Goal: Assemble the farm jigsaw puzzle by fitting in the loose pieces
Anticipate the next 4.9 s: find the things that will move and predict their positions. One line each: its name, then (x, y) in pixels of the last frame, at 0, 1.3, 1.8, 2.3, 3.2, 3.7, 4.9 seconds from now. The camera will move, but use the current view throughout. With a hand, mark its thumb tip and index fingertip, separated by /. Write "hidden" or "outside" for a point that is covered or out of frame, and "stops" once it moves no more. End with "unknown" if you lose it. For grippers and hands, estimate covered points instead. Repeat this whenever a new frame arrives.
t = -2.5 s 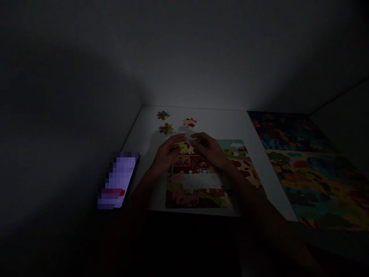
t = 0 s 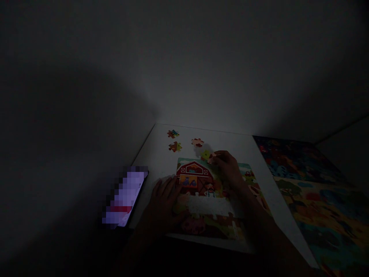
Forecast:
orange and green puzzle piece: (175, 147) (175, 147) (175, 147) (175, 147) (175, 147) (175, 147) (185, 145)
left hand: (185, 210)/(182, 184) (182, 204)/(182, 184) (179, 200)/(183, 185) (179, 200)/(183, 186) (178, 197)/(183, 185) (176, 196)/(183, 186) (193, 156)/(190, 148)
right hand: (213, 157)/(214, 155) (185, 138)/(183, 136) unknown

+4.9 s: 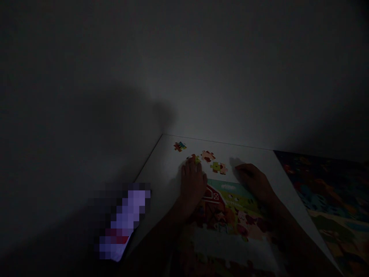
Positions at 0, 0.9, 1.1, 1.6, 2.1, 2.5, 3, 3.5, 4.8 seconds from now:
orange and green puzzle piece: (193, 159) (208, 166) (206, 166) (206, 166) (210, 167) (209, 168) (208, 169) (212, 174) (208, 234)
left hand: (202, 174)/(199, 164) (199, 176)/(209, 169) (190, 170)/(198, 162) (195, 169)/(199, 163) (205, 170)/(204, 163) (207, 172)/(204, 164) (204, 172)/(203, 164) (209, 174)/(218, 171) outside/(203, 275)
right hand: (240, 171)/(236, 169) (240, 170)/(237, 169) (240, 170)/(237, 168) (241, 170)/(237, 168) (241, 169)/(237, 167) (241, 170)/(237, 167) (239, 172)/(235, 171) (228, 178)/(225, 170) (210, 234)/(210, 227)

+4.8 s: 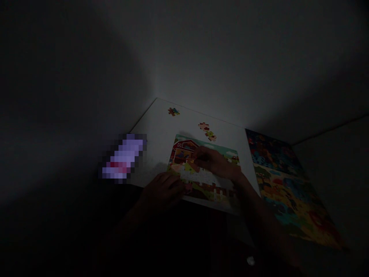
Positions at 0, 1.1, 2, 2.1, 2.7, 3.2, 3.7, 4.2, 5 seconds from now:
orange and green puzzle piece: (191, 165) (188, 175) (185, 174) (185, 174) (186, 175) (186, 174) (187, 173) stops
left hand: (181, 192)/(185, 188) (181, 190)/(186, 186) (180, 185)/(182, 181) (180, 185)/(182, 181) (179, 185)/(182, 179) (179, 184)/(182, 179) (184, 180)/(187, 168) (186, 182)/(189, 168) (190, 174)/(192, 164)
right hand: (194, 163)/(194, 160) (193, 172)/(191, 167) (190, 170)/(188, 168) (190, 170)/(188, 168) (189, 171)/(187, 170) (191, 168)/(188, 167) (194, 168)/(189, 165) (193, 168)/(188, 166) (197, 161)/(193, 154)

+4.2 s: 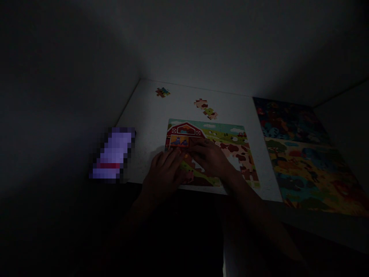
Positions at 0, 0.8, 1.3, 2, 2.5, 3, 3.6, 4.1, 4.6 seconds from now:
left hand: (185, 171)/(186, 155) (189, 162)/(190, 151) (189, 159)/(190, 151) (190, 163)/(194, 158) (190, 163)/(194, 158) (188, 162)/(193, 160) (187, 163)/(192, 161) (188, 162)/(192, 160) (187, 160)/(191, 158)
right hand: (191, 154)/(186, 153) (196, 146)/(190, 139) (197, 145)/(191, 139) (197, 142)/(192, 139) (197, 144)/(191, 138) (197, 144)/(190, 137) (201, 136)/(195, 136) (217, 113)/(215, 109) (213, 114)/(213, 111)

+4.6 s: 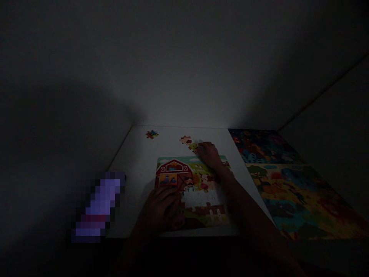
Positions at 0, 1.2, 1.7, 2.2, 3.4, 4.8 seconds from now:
teal and red puzzle piece: (152, 135) (153, 135) (154, 136) (158, 136) (191, 168) (192, 193)
right hand: (198, 148)/(198, 145) (148, 138)/(158, 135) (147, 137)/(158, 135) (157, 137)/(164, 134) (194, 171)/(194, 161) (200, 195)/(191, 192)

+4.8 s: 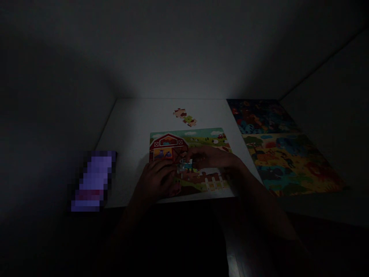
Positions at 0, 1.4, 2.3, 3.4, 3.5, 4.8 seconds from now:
left hand: (172, 172)/(175, 170) (174, 175)/(177, 170) (174, 175)/(179, 170) (177, 179)/(180, 174) (176, 179)/(180, 174) (188, 177)/(190, 174)
right hand: (194, 166)/(186, 164) (188, 170)/(177, 165) (187, 170)/(177, 164) (187, 159)/(183, 160) stops

